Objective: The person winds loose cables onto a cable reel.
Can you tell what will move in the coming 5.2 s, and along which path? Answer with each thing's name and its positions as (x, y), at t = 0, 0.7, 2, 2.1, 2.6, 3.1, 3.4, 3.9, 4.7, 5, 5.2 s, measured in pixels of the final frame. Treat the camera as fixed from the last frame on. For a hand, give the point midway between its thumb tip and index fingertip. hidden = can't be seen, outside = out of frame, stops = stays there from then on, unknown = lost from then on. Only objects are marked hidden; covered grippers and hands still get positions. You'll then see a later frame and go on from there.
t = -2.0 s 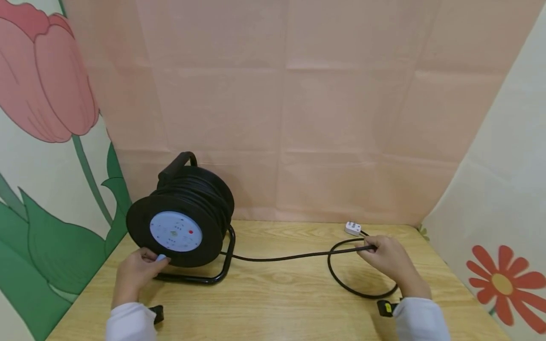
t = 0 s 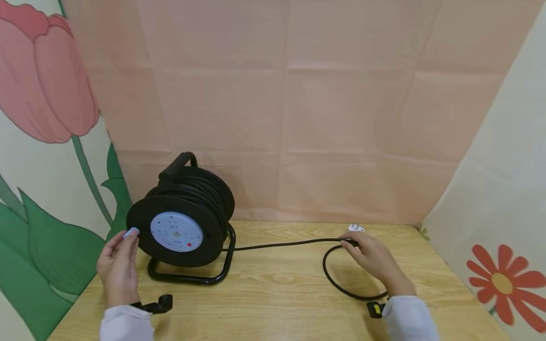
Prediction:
black cable with white plug: (334, 240) (328, 243) (321, 244) (321, 244) (318, 244) (313, 245) (312, 247) (308, 249) (305, 242) (303, 238) (301, 235)
left hand: (147, 231) (143, 220) (159, 209) (160, 209) (171, 207) (181, 207) (190, 209) (205, 215) (224, 226) stops
right hand: (354, 242) (354, 250) (345, 251) (344, 251) (335, 249) (332, 250) (330, 250) (326, 255) (325, 248) (323, 243) (319, 240)

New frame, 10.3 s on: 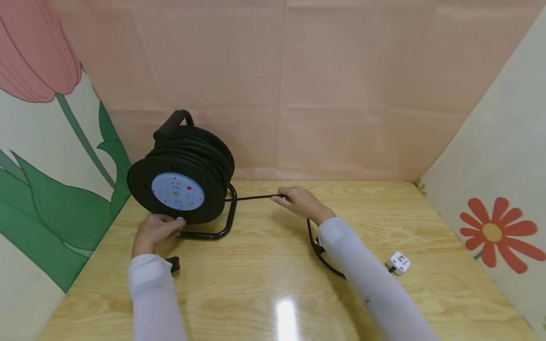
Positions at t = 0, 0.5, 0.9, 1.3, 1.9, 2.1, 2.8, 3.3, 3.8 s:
black cable with white plug: (309, 227) (311, 226) (314, 225) (320, 224) (323, 224) (324, 224) (307, 192) (323, 192) (324, 191)
right hand: (291, 202) (299, 201) (299, 199) (301, 198) (304, 199) (305, 200) (325, 198) (354, 197) (364, 194)

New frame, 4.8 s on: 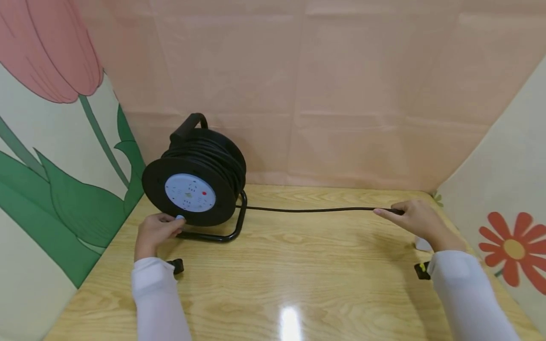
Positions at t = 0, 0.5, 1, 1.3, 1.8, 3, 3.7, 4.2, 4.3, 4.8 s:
black cable with white plug: (337, 209) (336, 211) (331, 212) (331, 212) (332, 209) (331, 203) (324, 207) (316, 210) stops
left hand: (195, 223) (188, 217) (179, 209) (174, 204) (166, 197) (161, 192) (160, 183) (163, 177) (163, 176) (167, 172)
right hand: (397, 214) (400, 219) (385, 220) (385, 221) (397, 220) (400, 215) (391, 217) (383, 220) (383, 220) (379, 217)

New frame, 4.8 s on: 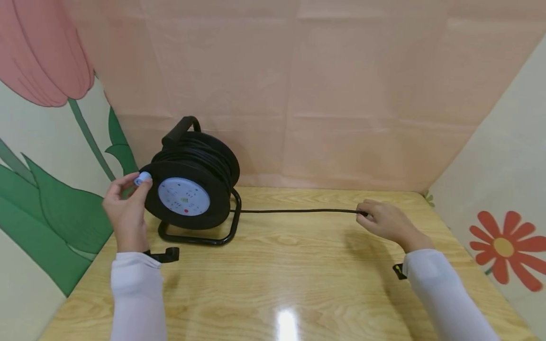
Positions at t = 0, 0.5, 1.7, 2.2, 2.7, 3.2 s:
black cable with white plug: (307, 210) (303, 214) (292, 215) (289, 213) (283, 209) (278, 207)
left hand: (159, 175) (166, 174) (192, 173) (203, 175) (217, 182) (225, 190)
right hand: (373, 218) (363, 220) (342, 218) (336, 217) (327, 213) (318, 211)

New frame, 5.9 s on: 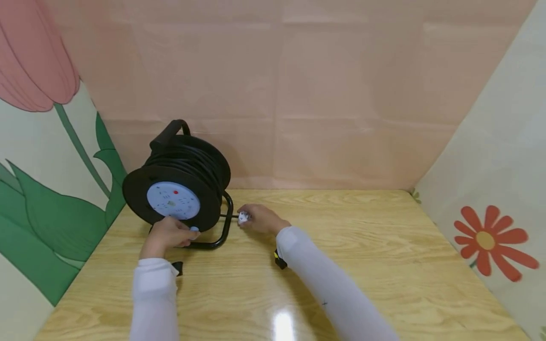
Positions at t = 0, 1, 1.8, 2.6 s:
black cable with white plug: (239, 217) (236, 220) (225, 208) hidden
left hand: (208, 237) (202, 237) (189, 236) (177, 232)
right hand: (253, 219) (256, 219) (311, 216) (332, 216)

